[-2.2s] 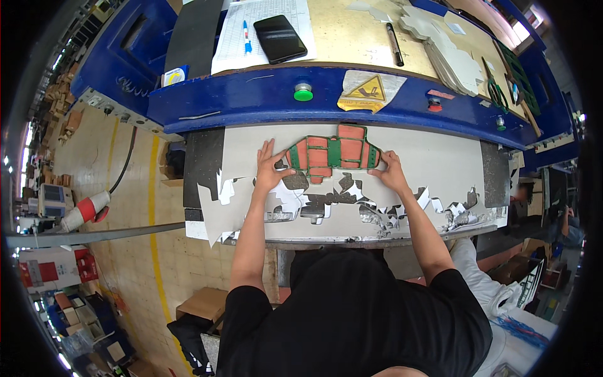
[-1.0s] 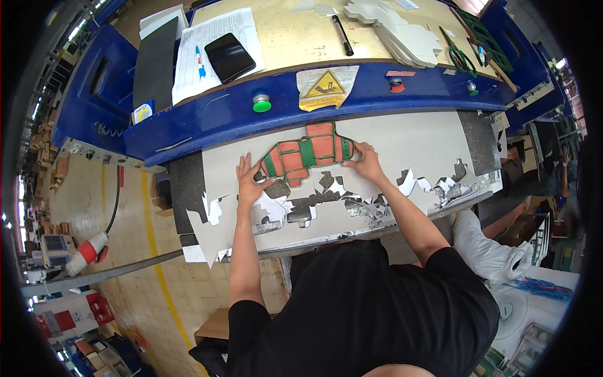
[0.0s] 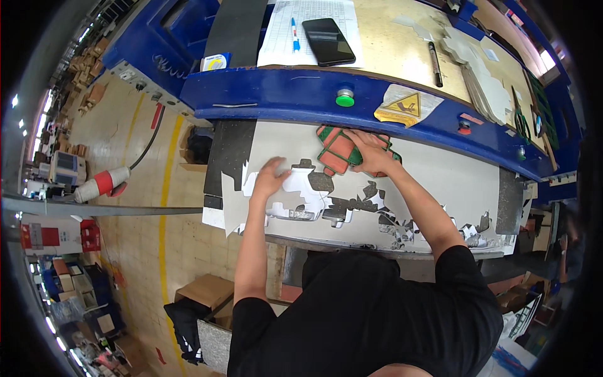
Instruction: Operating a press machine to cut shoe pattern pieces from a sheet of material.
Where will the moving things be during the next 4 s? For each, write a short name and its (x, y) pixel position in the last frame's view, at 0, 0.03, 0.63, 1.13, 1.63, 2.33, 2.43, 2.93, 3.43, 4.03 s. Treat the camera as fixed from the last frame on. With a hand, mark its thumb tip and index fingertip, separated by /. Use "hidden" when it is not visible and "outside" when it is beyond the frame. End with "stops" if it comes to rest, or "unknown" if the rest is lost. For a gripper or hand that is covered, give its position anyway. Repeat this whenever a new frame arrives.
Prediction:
green and orange cutting die: (356, 151) (358, 151) (365, 161) (362, 159) (361, 154) (361, 154) (360, 153) (354, 152) (352, 157) (361, 160)
left hand: (292, 175)/(286, 158) (296, 180)/(291, 162) (305, 179)/(300, 165) (324, 166)/(320, 143) (325, 164)/(322, 140) (324, 165)/(319, 140) (323, 165)/(319, 143) (305, 152)/(304, 131) (312, 179)/(317, 141) (325, 176)/(321, 144)
right hand: (356, 169)/(346, 131) (357, 169)/(349, 131) (369, 180)/(350, 147) (381, 180)/(400, 144) (380, 172)/(399, 137) (385, 176)/(407, 151) (385, 173)/(405, 157) (343, 168)/(356, 131) (375, 180)/(377, 143) (385, 185)/(402, 158)

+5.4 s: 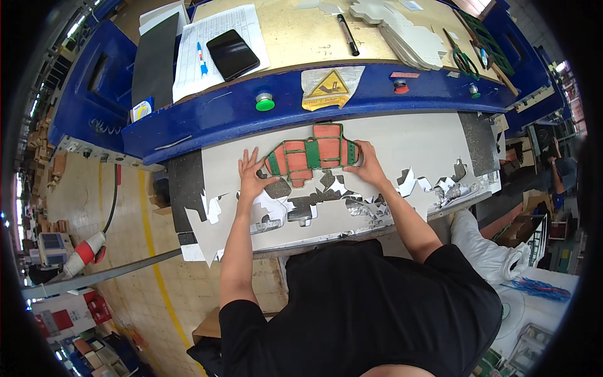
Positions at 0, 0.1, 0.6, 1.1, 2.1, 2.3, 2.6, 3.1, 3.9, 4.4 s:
green and orange cutting die: (312, 154) (306, 155) (313, 156) (310, 155) (311, 149) (311, 149) (311, 149) (310, 145) (375, 160) (379, 157)
left hand: (278, 182)/(269, 158) (276, 182)/(266, 161) (288, 174)/(275, 150) (286, 175)/(275, 154) (264, 185)/(255, 162) (256, 200)/(251, 195) (313, 236)/(308, 239) (315, 234)/(308, 243) (358, 202)/(347, 176) (340, 177)/(331, 154)
right hand: (345, 171)/(354, 143) (343, 169)/(351, 142) (354, 164)/(359, 137) (355, 164)/(360, 142) (364, 171)/(372, 148) (408, 149)/(411, 142) (396, 144)/(398, 136) (313, 164)/(302, 132) (383, 154)/(393, 162) (386, 164)/(382, 175)

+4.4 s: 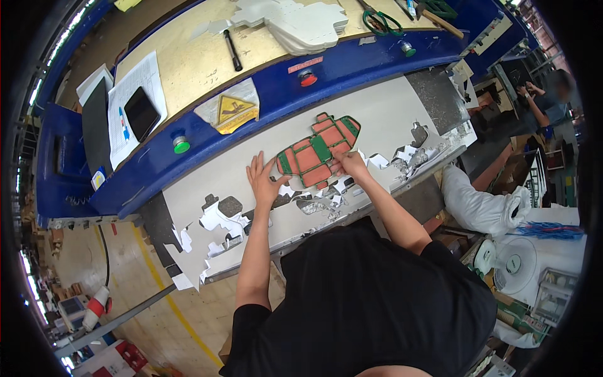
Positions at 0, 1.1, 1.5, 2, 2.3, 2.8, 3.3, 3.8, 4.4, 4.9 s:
right hand: (334, 152)/(334, 163) (352, 143)/(351, 124) (352, 145)/(350, 125) (351, 146)/(350, 124) (351, 145)/(351, 123) (347, 145)/(349, 123) (362, 177)/(361, 166) (355, 180)/(352, 161) (359, 193)/(360, 176) (366, 218)/(380, 208)

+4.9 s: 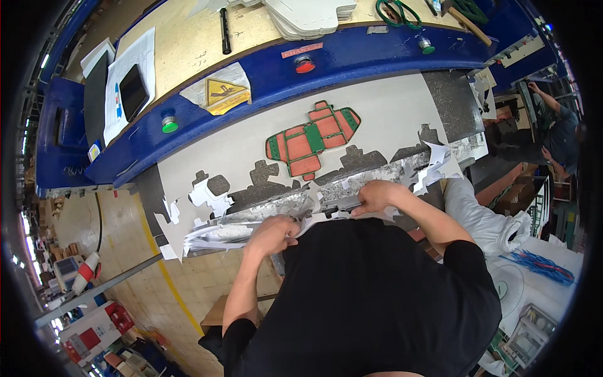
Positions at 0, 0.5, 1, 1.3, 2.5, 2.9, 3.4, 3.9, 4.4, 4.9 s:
grey sheet of material with cutouts: (292, 158) (292, 156) (295, 160) (295, 161) (280, 133) (279, 123) (277, 119) (280, 125) (289, 146) (309, 162)
dark sliding press table: (301, 172) (301, 172) (301, 172) (301, 172) (302, 135) (301, 121) (299, 118) (300, 122) (306, 151) (327, 171)
left hand: (294, 242)/(289, 236) (293, 238)/(290, 233) (296, 201)/(288, 198) (292, 200)/(284, 199) (317, 146)/(312, 149) (310, 132)/(307, 133) (307, 130)/(302, 130) (307, 132)/(302, 133) (302, 166)/(304, 172) (261, 142)/(251, 129)
right hand: (354, 218)/(372, 210) (328, 213)/(309, 210) (329, 207)/(324, 203) (326, 192)/(327, 187) (440, 39)/(445, 46) (395, 112)/(397, 105) (386, 127)/(387, 110) (387, 129)/(387, 112) (377, 151)/(379, 147) (288, 175)/(284, 143)

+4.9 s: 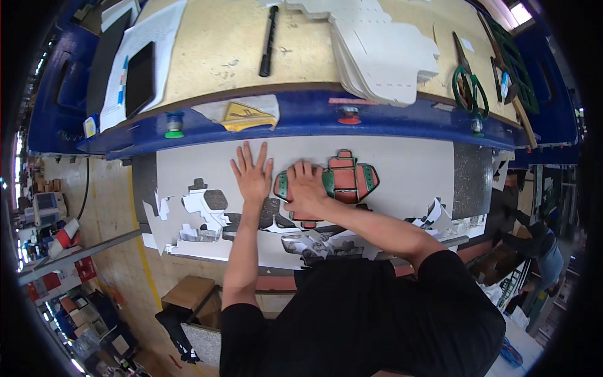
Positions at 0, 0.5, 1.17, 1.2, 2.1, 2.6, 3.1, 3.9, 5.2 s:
green and orange cutting die: (327, 183) (377, 199) (414, 194) (411, 194) (393, 179) (397, 179) stops
left hand: (270, 161)/(264, 143) (266, 164)/(259, 146) (341, 211)/(342, 196) (342, 214)/(342, 198) (361, 206)/(355, 181) (363, 208)/(358, 185) (364, 210)/(360, 186) (370, 211)/(362, 187) (363, 212)/(357, 192)
right hand: (288, 205)/(294, 170) (378, 211)/(396, 165) (463, 193)/(440, 190) (457, 192)/(434, 191) (433, 197)/(438, 178) stops

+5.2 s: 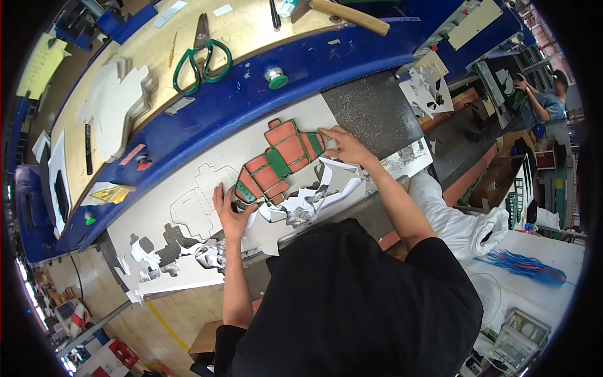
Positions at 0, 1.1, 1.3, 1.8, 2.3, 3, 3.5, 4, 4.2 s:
green and orange cutting die: (277, 162) hidden hidden hidden (266, 175) (286, 170) (301, 158) (403, 130) (384, 146)
dark sliding press table: (259, 193) (249, 198) (252, 189) (252, 195) (253, 204) (248, 196) stops
left hand: (253, 205)/(233, 190) (250, 232)/(248, 234) (249, 231)/(247, 234) (243, 228)/(240, 231) (254, 236)/(251, 238) (227, 179)/(216, 173) (224, 180)/(215, 173) (242, 207)/(247, 205) (239, 203)/(245, 204)
right hand: (328, 154)/(320, 131) (323, 197)/(326, 194) (336, 203)/(334, 192) (328, 196)/(328, 186) (339, 205)/(338, 193) (270, 206)/(251, 176) (314, 182)/(287, 138) (413, 124)/(430, 111) (387, 167)/(384, 127)

